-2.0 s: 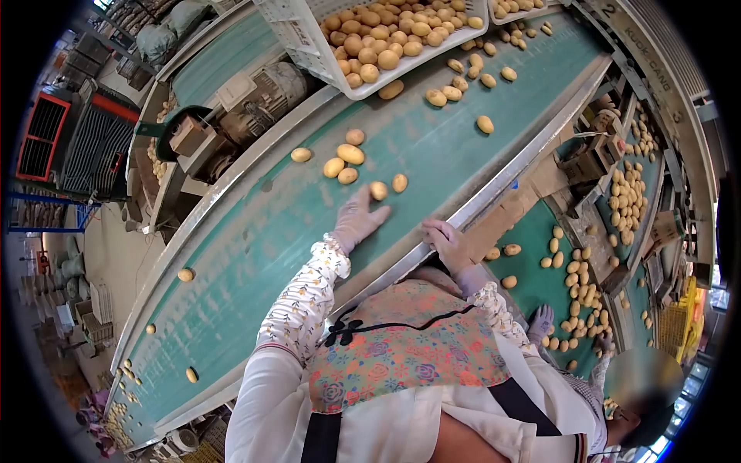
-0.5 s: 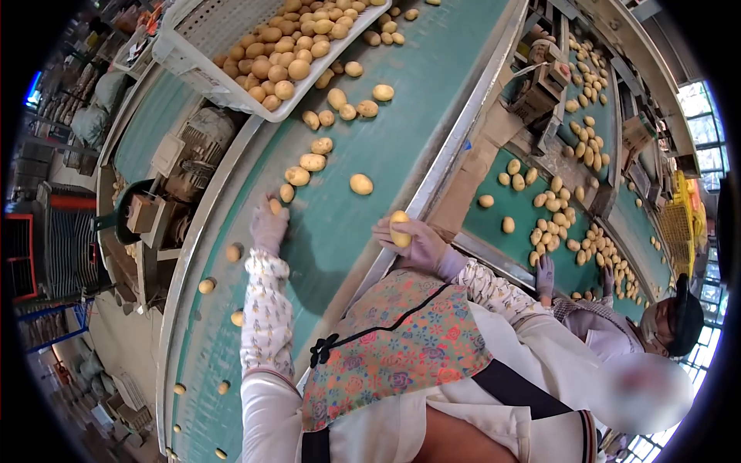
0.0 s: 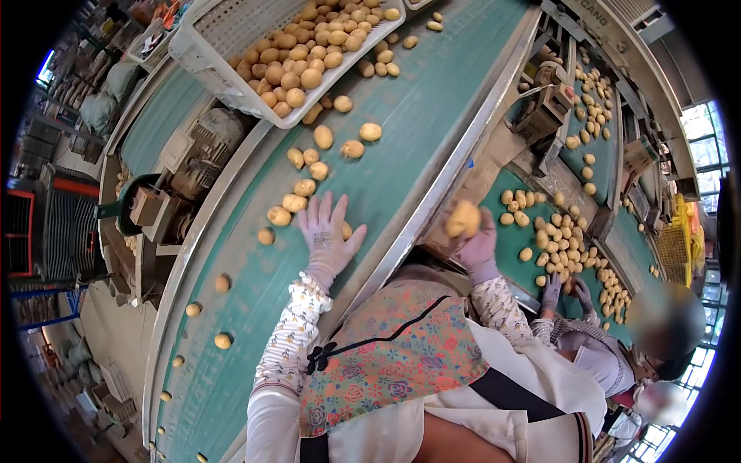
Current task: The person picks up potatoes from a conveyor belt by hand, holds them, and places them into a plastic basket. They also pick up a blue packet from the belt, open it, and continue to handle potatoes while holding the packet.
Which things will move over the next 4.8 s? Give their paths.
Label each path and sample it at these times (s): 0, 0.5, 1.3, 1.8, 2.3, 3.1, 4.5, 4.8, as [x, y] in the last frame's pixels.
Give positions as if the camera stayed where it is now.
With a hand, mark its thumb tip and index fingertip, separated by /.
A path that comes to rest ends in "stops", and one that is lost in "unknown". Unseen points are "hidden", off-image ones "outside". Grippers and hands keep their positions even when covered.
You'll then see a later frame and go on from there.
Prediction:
left hand: [360, 231]/[341, 200] [264, 271]/[245, 261] [238, 3]/outside [231, 9]/[213, 10] [222, 15]/[210, 11] [216, 9]/[211, 11] [207, 18]/[193, 15] [204, 19]/[185, 19]
right hand: [486, 212]/[458, 202] [446, 200]/[456, 189] [411, 53]/[409, 35] outside outside outside [479, 63]/[482, 60] [453, 121]/[456, 110]

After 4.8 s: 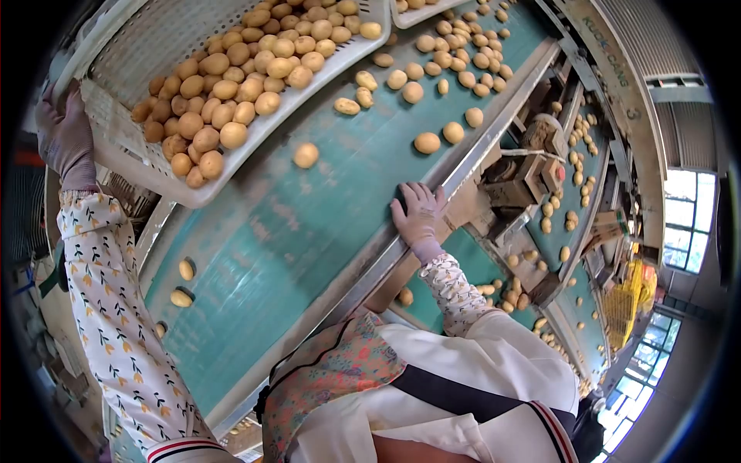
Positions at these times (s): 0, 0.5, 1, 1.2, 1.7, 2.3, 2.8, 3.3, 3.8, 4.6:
handful of round potatoes: hidden hidden hidden hidden hidden hidden [373, 278] [412, 327] [423, 339] [415, 342]
pair of round potatoes: hidden hidden hidden hidden hidden [306, 212] [271, 269] [260, 295] [395, 327] [406, 348]
left hand: [75, 84]/[60, 85] [136, 159]/[100, 153] [288, 334]/[287, 336] [281, 326]/[276, 336] [302, 301]/[295, 310] [329, 224]/[305, 203] [287, 277]/[269, 258] [266, 282]/[266, 271] [384, 307]/[408, 321] [403, 359]/[424, 339]
right hand: [396, 202]/[405, 186] [346, 293]/[348, 278] [335, 311]/[337, 295] [334, 311]/[336, 294] [351, 232]/[355, 206] [369, 258]/[373, 243] [390, 269]/[366, 253] [432, 323]/[420, 305] [442, 340]/[436, 320] [433, 337]/[425, 327]

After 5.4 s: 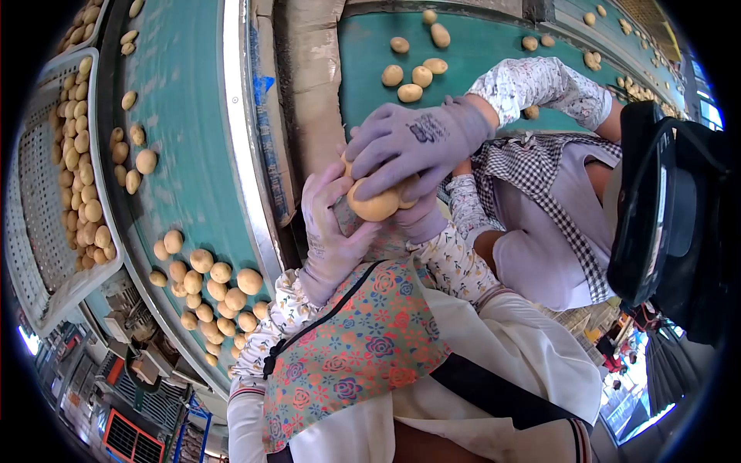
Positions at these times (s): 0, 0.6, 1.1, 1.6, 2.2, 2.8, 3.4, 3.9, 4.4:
handful of round potatoes: [388, 188] [384, 125] [302, 119] [245, 141] [239, 116] [287, 25] outside outside outside
pair of yellow potatoes: hidden hidden hidden hidden hidden hidden [175, 186] outside outside
left hand: [382, 217]/[346, 180] [349, 169]/[315, 134] [269, 380]/[282, 383] [196, 240]/[200, 233] [199, 234]/[193, 240] [166, 91]/[148, 92] [163, 173]/[169, 170] outside outside
right hand: [405, 199]/[365, 193] [426, 95]/[379, 83] [308, 77]/[262, 95] [235, 93]/[204, 122] [227, 66]/[206, 102] outside/[256, 9] outside outside outside

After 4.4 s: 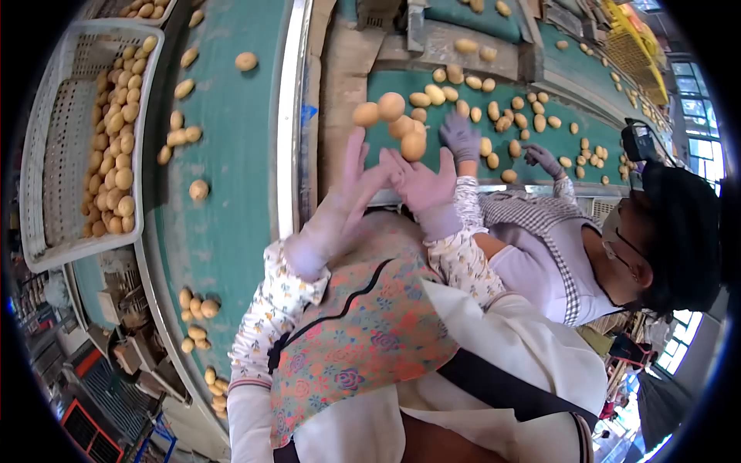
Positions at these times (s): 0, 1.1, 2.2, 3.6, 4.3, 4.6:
oval potato: hidden hidden [236, 166] [206, 307] hidden hidden
round potato: hidden [126, 202] [126, 202] [167, 251] [116, 153] hidden
left hand: [362, 179]/[371, 155] [212, 363]/[213, 369] [195, 232]/[177, 232] [196, 331]/[187, 304] [204, 216]/[218, 191] [207, 189]/[222, 193]
right hand: [440, 150]/[400, 144] [244, 238]/[253, 245] [282, 158]/[274, 162] [246, 171]/[232, 156] [255, 124]/[240, 109] [278, 55]/[273, 35]

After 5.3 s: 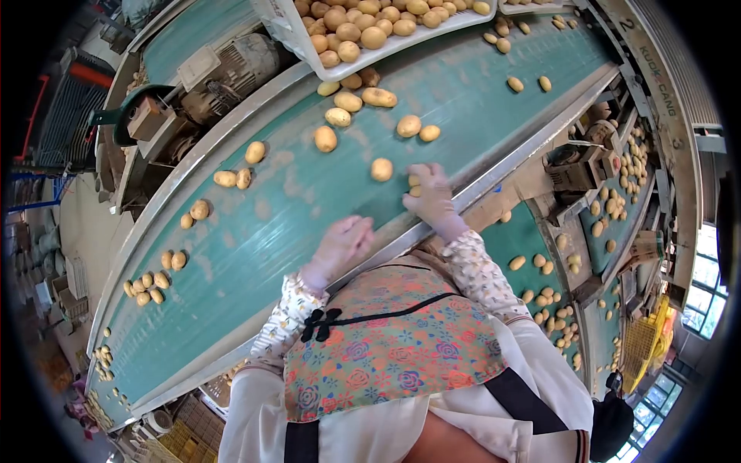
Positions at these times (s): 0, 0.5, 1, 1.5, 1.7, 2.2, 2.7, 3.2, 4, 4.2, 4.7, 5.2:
white plastic basket of potatoes: [370, 29] [370, 29] [370, 29] [370, 29] [370, 29] outside outside outside stops
round yellow potato: [408, 126] [408, 126] [375, 122] hidden hidden hidden hidden hidden hidden hidden hidden hidden
left hand: [360, 219]/[363, 235] [349, 153]/[332, 127] [327, 172]/[297, 157] [403, 102]/[386, 75] [427, 148]/[415, 117] [418, 145]/[396, 126] [424, 127]/[410, 104] [397, 159]/[375, 138] [399, 177]/[381, 158] [411, 170]/[406, 148] outside outside
right hand: [415, 193]/[420, 167] [449, 149]/[455, 117] [390, 126]/[381, 106] [564, 147]/[577, 140] [517, 101]/[530, 86] outside outside [497, 7]/outside [478, 108]/[491, 89] [446, 154]/[443, 129] [490, 116]/[500, 99] outside

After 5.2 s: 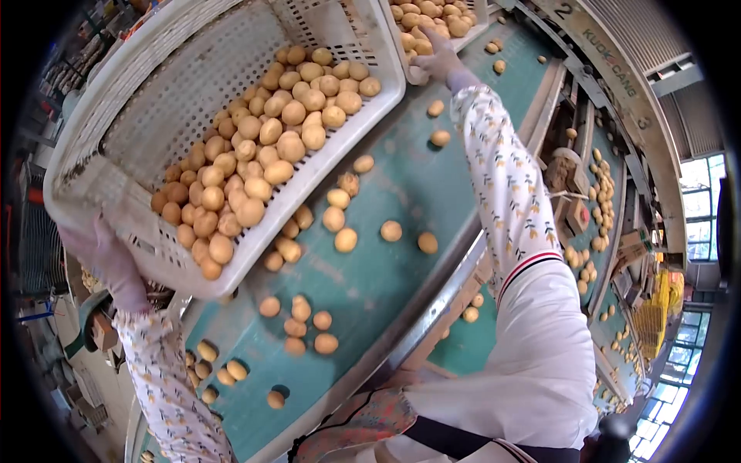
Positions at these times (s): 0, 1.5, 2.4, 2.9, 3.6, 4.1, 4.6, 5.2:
large yellow potato: hidden [352, 409] [365, 436] [386, 447] [332, 425] [334, 408] [347, 375] [338, 334]
oval yellow potato: hidden [388, 409] [403, 432] [415, 447] [381, 436] [369, 403] [356, 359] [347, 318]
left hand: [96, 208]/[61, 219] [364, 415]/[359, 390] [376, 445]/[372, 419] [395, 460]/[389, 427] [314, 422]/[350, 418] [324, 404]/[340, 390] [346, 369]/[356, 351] [343, 328]/[354, 313]
right hand: [410, 58]/[417, 29] [385, 421]/[358, 406] [396, 444]/[389, 421] [428, 449]/[417, 434] [385, 453]/[381, 414] [359, 414]/[373, 390] [366, 364]/[360, 346] [356, 330]/[351, 311]

